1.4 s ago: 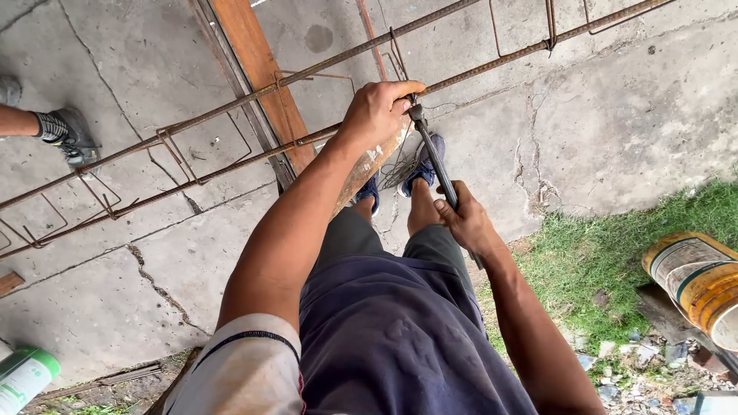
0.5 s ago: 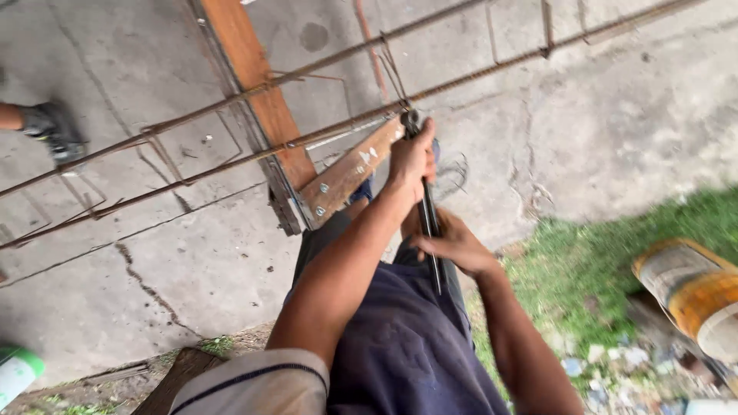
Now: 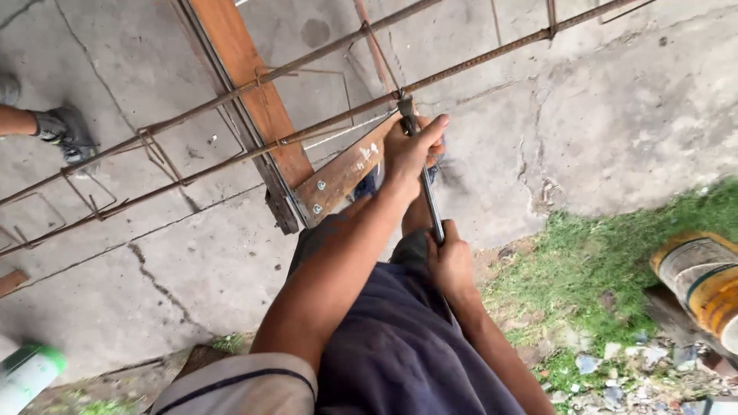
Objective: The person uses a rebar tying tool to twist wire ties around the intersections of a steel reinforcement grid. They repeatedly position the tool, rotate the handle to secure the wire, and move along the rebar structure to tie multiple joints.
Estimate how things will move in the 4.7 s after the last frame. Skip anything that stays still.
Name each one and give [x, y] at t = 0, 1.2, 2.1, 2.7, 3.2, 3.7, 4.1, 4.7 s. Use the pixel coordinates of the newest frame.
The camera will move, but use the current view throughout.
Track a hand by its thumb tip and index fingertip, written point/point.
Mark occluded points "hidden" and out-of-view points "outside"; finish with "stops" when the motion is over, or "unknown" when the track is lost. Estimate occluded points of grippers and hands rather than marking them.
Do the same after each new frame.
long-handled steel pincers: [424, 179] [424, 190] [427, 186] [423, 185] [423, 201] [430, 195] [429, 199] [450, 192]
coil of thin tie wire: [447, 173] [382, 176] [382, 176] [382, 176] [439, 171] [502, 176] [377, 184] [319, 185]
rectangular steel stirrup: [381, 60] [389, 70] [398, 73] [393, 56] stops
left hand: [445, 111]/[428, 129] [398, 44]/[373, 72] [400, 52]/[399, 53] [404, 69]/[378, 57] [433, 119]/[432, 141] [445, 121]/[439, 132] [443, 113]/[438, 130] [402, 184]/[412, 179]
right hand: [426, 234]/[438, 235] [431, 247]/[423, 256] [432, 246]/[436, 255] [421, 233]/[429, 236] [414, 272]/[418, 247] [421, 254]/[436, 242] [431, 270]/[433, 237] [462, 256]/[478, 228]

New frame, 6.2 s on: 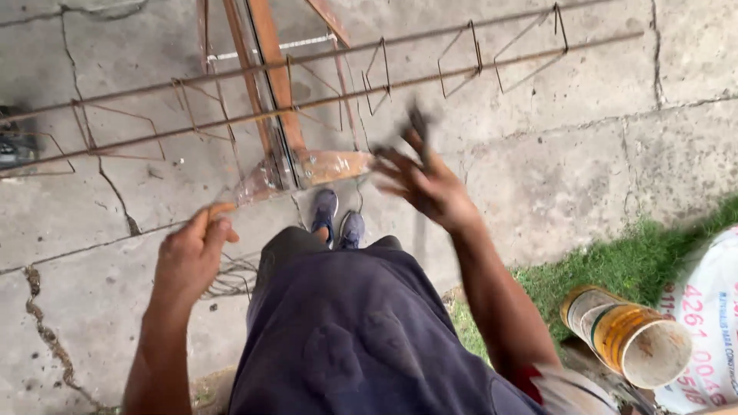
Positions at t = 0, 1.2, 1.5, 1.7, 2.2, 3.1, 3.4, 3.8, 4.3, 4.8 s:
long-handled steel pincers: [424, 150] [375, 168] [377, 163] [316, 176] [297, 174] [290, 161] stops
coil of thin tie wire: [228, 277] [35, 259] [28, 249] [42, 247] [93, 260] [90, 251] [96, 260] [121, 256] hidden hidden
left hand: [227, 224]/[236, 205] [39, 216]/[49, 211] [41, 206]/[48, 204] [52, 206]/[57, 201] [103, 222]/[101, 217] [105, 225]/[102, 218] [103, 229]/[105, 228] [124, 228]/[127, 227] [229, 179]/[234, 180] [299, 105]/[304, 87]
right hand: [400, 183]/[386, 138] [372, 146]/[372, 164] [372, 150]/[373, 166] [296, 181]/[304, 172] [291, 185]/[279, 162] [286, 106]/[295, 84] [296, 98]/[297, 83] [309, 90]/[304, 89] [296, 43]/[290, 44] [289, 49]/[287, 57]

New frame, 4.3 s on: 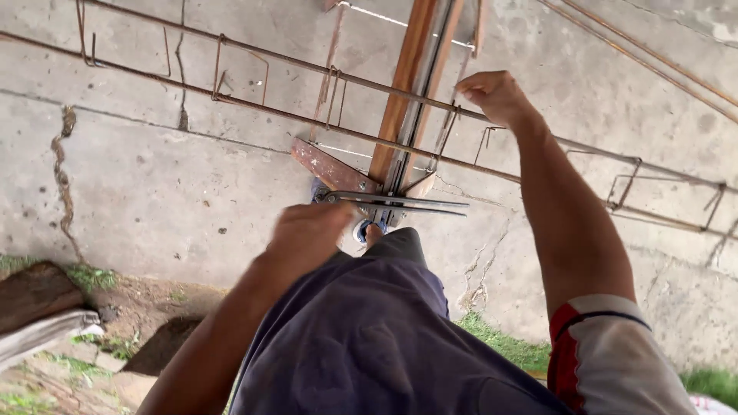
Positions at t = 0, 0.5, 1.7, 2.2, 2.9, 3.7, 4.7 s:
coil of thin tie wire: hidden hidden hidden hidden [340, 266] [392, 387] [391, 381]
left hand: [349, 224]/[350, 220] [437, 163]/[449, 143] [448, 171]/[456, 151] [406, 198]/[414, 213] [339, 153]/[365, 188] [404, 355]/[420, 345] [391, 291]/[400, 290]
right hand: [466, 94]/[458, 88] [453, 91]/[446, 97] [503, 67]/[501, 49] [401, 272]/[424, 182] [311, 282]/[332, 254] [402, 395]/[390, 312] [384, 375]/[376, 346]

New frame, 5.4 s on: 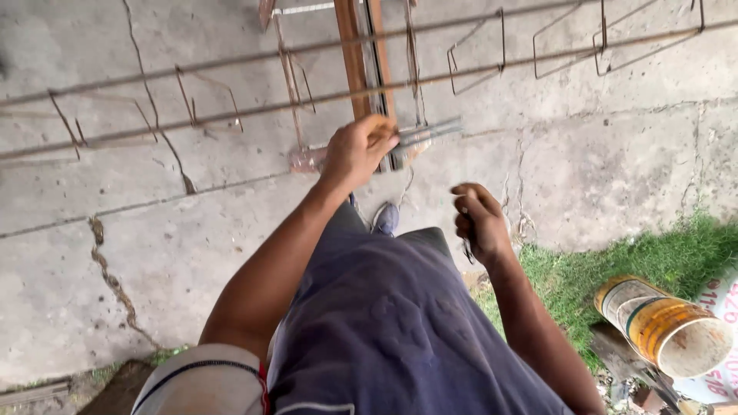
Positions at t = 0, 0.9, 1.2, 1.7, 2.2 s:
coil of thin tie wire: [468, 240] [476, 189] [502, 158] [458, 200] [460, 201]
left hand: [396, 139]/[394, 124] [370, 146]/[383, 135] [387, 131]/[399, 102] [424, 91]/[426, 75] [415, 85]/[429, 68]
right hand: [466, 192]/[456, 189] [476, 159]/[474, 153] [527, 112]/[521, 108] [464, 161]/[458, 158] [463, 160]/[457, 156]

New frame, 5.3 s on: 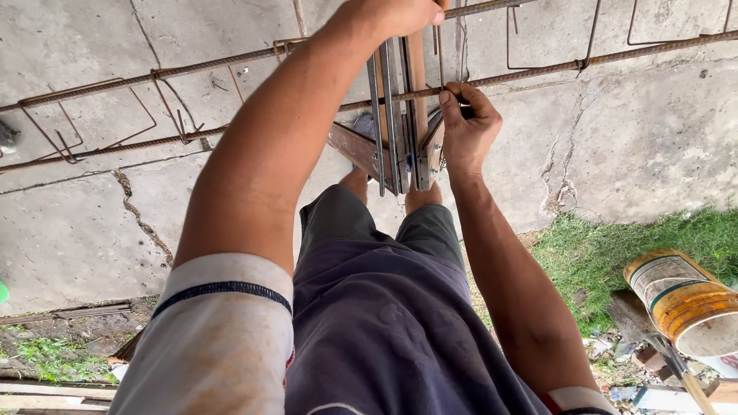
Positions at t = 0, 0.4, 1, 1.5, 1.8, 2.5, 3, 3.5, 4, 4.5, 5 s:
long-handled steel pincers: [384, 106] [384, 106] [384, 106] [384, 106] [384, 106] [384, 106] [384, 106] [384, 106] [380, 93] stops
coil of thin tie wire: [444, 144] [468, 204] [442, 152] [436, 146] [436, 145] [440, 147] stops
right hand: [444, 89]/[448, 86] [483, 162]/[479, 154] [437, 98]/[439, 102] [432, 96]/[437, 102] [432, 96]/[436, 101] [435, 95]/[439, 102] stops

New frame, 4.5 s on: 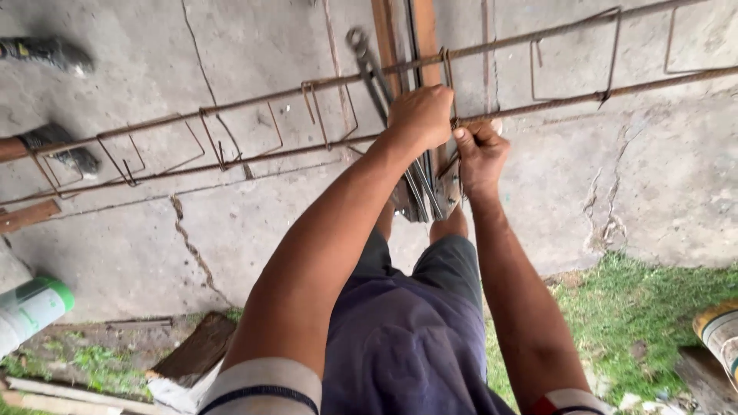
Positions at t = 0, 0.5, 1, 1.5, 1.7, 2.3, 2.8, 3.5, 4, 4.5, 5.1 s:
coil of thin tie wire: [459, 179] [464, 178] hidden hidden hidden hidden hidden [479, 193] [421, 190] [425, 182] [413, 186]
left hand: [440, 121]/[443, 116] [444, 114]/[445, 114] [435, 104]/[436, 93] [445, 131]/[442, 103] [444, 148]/[463, 126] [445, 124]/[445, 110] [456, 122]/[455, 113] [462, 123]/[463, 114] [463, 126]/[466, 120] [462, 128]/[465, 121] [450, 154]/[456, 126]
right hand: [456, 126]/[461, 137] [458, 125]/[461, 136] [455, 126]/[457, 135] [455, 124]/[456, 135] [455, 124]/[456, 136] [457, 123]/[459, 136] [455, 118]/[462, 127] [468, 152]/[465, 153] [442, 149]/[436, 148] [434, 204]/[433, 187] [401, 204]/[421, 180]

